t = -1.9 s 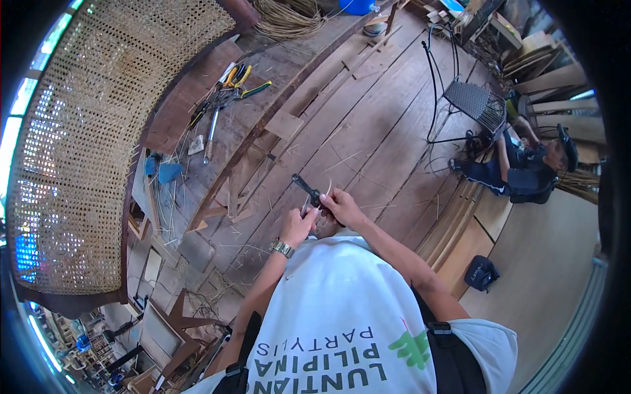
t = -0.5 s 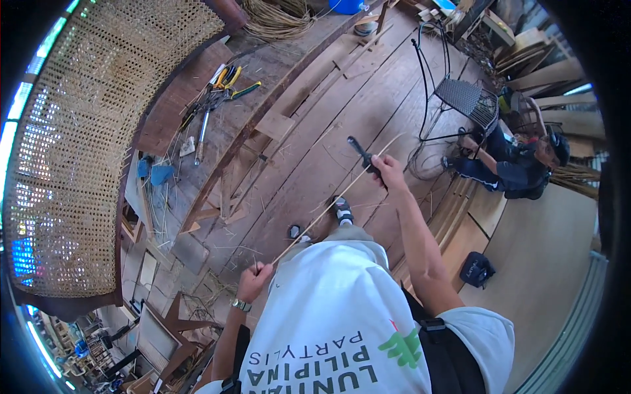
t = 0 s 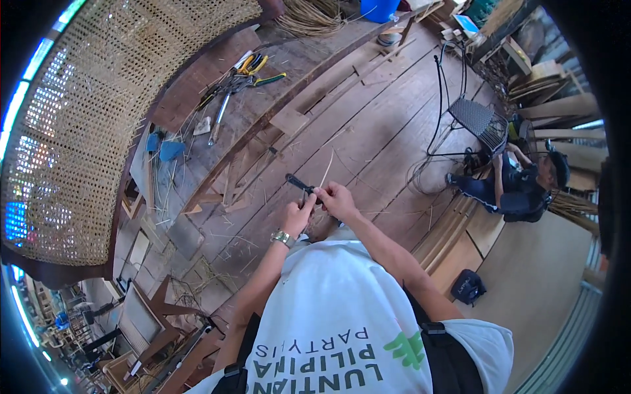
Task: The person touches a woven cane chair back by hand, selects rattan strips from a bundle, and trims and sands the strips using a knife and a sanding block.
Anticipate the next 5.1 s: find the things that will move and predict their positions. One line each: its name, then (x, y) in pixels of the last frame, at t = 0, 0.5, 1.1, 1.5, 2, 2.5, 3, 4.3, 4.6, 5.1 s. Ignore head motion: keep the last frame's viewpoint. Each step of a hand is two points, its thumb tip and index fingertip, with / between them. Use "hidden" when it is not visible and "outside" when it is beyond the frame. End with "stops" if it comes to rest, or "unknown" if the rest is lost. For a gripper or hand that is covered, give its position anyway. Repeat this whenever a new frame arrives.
thin rattan strip: (317, 191) (323, 211) (309, 189) (296, 168) (238, 202) (174, 242) (151, 259) (223, 116) (224, 149) (191, 163)
black spokeshave: (309, 190) (415, 123) (381, 139) (360, 199) (322, 158) (194, 130) (175, 115) stops
small knife: (304, 200) (273, 227) (237, 258) (275, 187) (226, 227) (186, 270) (160, 275) (211, 190) (217, 171) (192, 212)
pale sanding block: (202, 126) (202, 126) (202, 126) (202, 126) (202, 126) (202, 126) hidden (277, 58) (280, 140) (240, 175)
left hand: (298, 198)/(296, 213) (227, 277)/(221, 285) (209, 243)/(215, 242) (277, 185)/(277, 190) (228, 227)/(232, 231) (180, 269)/(188, 273) (160, 280)/(165, 279) (217, 198)/(224, 203) (217, 183)/(223, 189) (197, 221)/(205, 226)
right hand: (299, 191)/(304, 198) (388, 123)/(388, 134) (360, 136)/(364, 144) (344, 189)/(348, 196) (296, 155)/(304, 161) (158, 143)/(164, 143) (133, 151)/(133, 149) (234, 79)/(233, 84) (235, 136)/(233, 151) (195, 192)/(204, 192)

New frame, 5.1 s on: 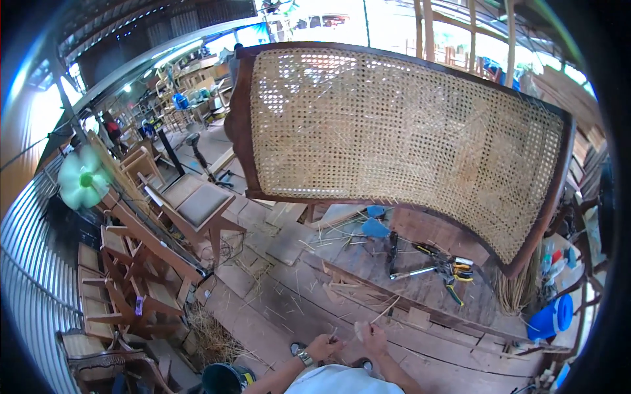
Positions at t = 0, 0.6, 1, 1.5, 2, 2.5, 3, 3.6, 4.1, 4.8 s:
thin rattan strip: (373, 321) (384, 362) (382, 349) (379, 332) (374, 311) (339, 335) (349, 341) (378, 326) (392, 317) (410, 306)
pale sanding block: (360, 331) (353, 335) (349, 339) (342, 343) (353, 312) (380, 293) (364, 337) (367, 327) (447, 301) (394, 311)
left hand: (327, 345)/(323, 350) (206, 371)/(198, 368) (206, 368)/(204, 365) (324, 335)/(325, 330) (314, 343)/(307, 336) (283, 372)/(283, 374) (330, 347)/(331, 341) (336, 348)/(340, 349) (230, 372)/(228, 367) (314, 348)/(308, 355)
right hand: (347, 328)/(348, 332) (494, 312)/(494, 314) (521, 314)/(519, 316) (321, 358)/(314, 352) (346, 316)/(335, 317) (369, 296)/(363, 297) (349, 338)/(336, 344) (359, 323)/(354, 328) (441, 293)/(436, 301) (377, 309)/(374, 314)

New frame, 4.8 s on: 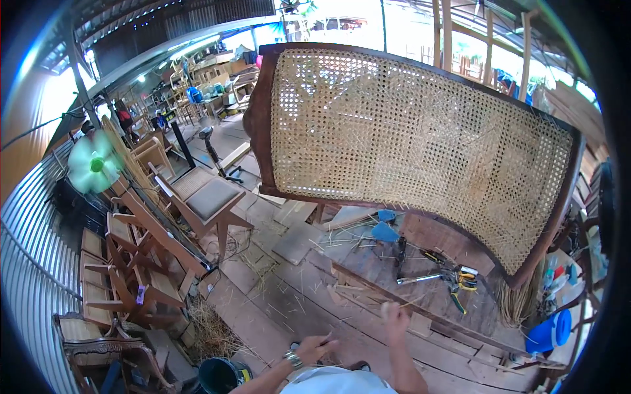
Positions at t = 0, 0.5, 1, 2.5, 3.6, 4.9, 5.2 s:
thin rattan strip: (406, 303) (385, 321) (363, 337) (296, 355) hidden (383, 317) (355, 329)
small knife: (326, 339) (320, 341) (314, 344) hidden hidden hidden hidden
pale sanding block: (386, 310) (376, 321) (425, 324) (454, 300) (359, 323) (353, 319) (413, 299)
left hand: (314, 346)/(307, 353) (266, 367)/(254, 352) (285, 355)/(286, 357) (243, 366)/(236, 362) (327, 326)/(325, 319) (314, 340)/(309, 335) (273, 347)/(272, 346)
right hand: (374, 307)/(370, 312) (366, 317)/(365, 320) (398, 322)/(399, 326) (413, 304)/(407, 303) (331, 326)/(327, 327) (347, 313)/(342, 315) (407, 298)/(400, 299)

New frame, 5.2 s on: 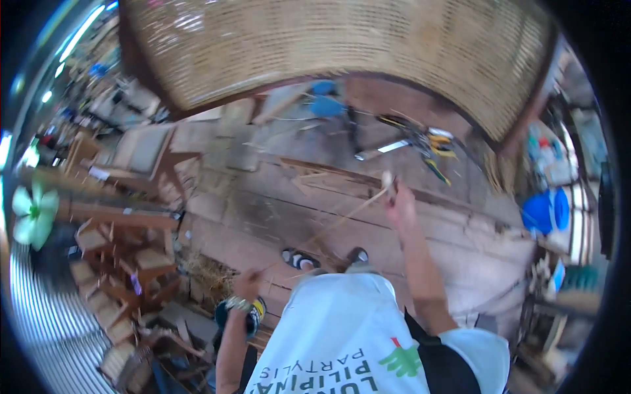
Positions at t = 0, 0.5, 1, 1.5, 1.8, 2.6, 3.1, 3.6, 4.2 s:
thin rattan strip: (325, 230) (330, 232) (295, 187) (301, 239) (313, 247) (326, 253) (209, 310) (254, 218) (372, 260)
pale sanding block: (388, 182) (359, 239) (299, 253) (306, 236) (366, 205) (388, 217) (404, 169) (371, 147) (371, 147)
left hand: (241, 280)/(240, 277) (244, 300)/(245, 301) (256, 257)/(258, 264) (274, 252)/(270, 261) (218, 304)/(212, 309) (240, 290)/(236, 297) (186, 331)/(189, 337) (251, 236)/(251, 236) (146, 261)/(148, 257)
right hand: (380, 180)/(372, 182) (348, 229)/(351, 227) (273, 241)/(274, 245) (295, 216)/(289, 220) (361, 187)/(354, 190) (378, 204)/(374, 203) (391, 151)/(392, 151) (266, 225)/(265, 228) (434, 236)/(435, 235)

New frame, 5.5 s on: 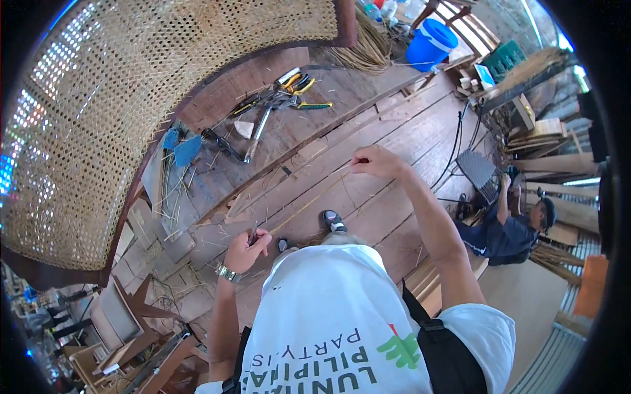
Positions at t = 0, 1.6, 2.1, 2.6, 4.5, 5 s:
thin rattan strip: (306, 205) (209, 133) (213, 113) (227, 91) (220, 167) (216, 155)
small knife: (253, 234) (207, 183) (214, 154) (224, 125) (169, 193) (150, 191)
green and yellow handled snips: (300, 104) (300, 104) (298, 88) (304, 116) (305, 80) (305, 80)
left hand: (251, 238)/(250, 243) (206, 183)/(207, 184) (214, 154)/(216, 157) (226, 123)/(227, 127) (168, 185)/(170, 188) (149, 183)/(148, 184)
right hand: (335, 172)/(336, 169) (276, 93)/(276, 83) (270, 83)/(269, 71) (290, 108)/(282, 104) (240, 168)/(241, 169) (283, 135)/(284, 134)

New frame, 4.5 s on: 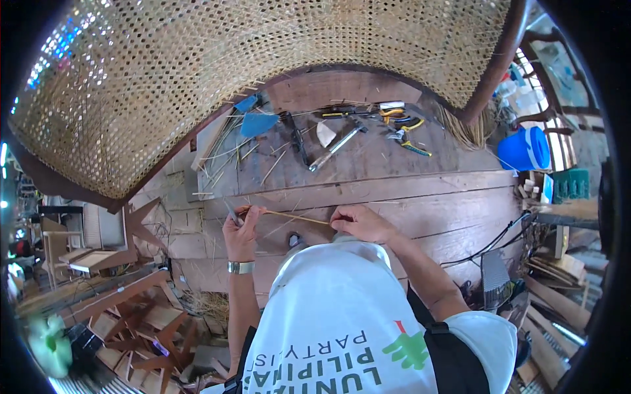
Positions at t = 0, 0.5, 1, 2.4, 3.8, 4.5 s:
thin rattan strip: (298, 218) (298, 197) (340, 185) (370, 210) (315, 207) (293, 188)
small knife: (234, 216) (213, 199) (178, 215) (331, 176) (288, 172) (264, 166)
left hand: (236, 208)/(236, 209) (215, 190)/(213, 190) (167, 207)/(170, 203) (334, 170)/(330, 171) (294, 166)/(291, 169) (262, 168)/(261, 173)
right hand: (316, 228)/(315, 226) (366, 205)/(367, 203) (435, 206)/(436, 205) (416, 269)/(415, 274) (350, 305)/(347, 309) (352, 298)/(354, 303)

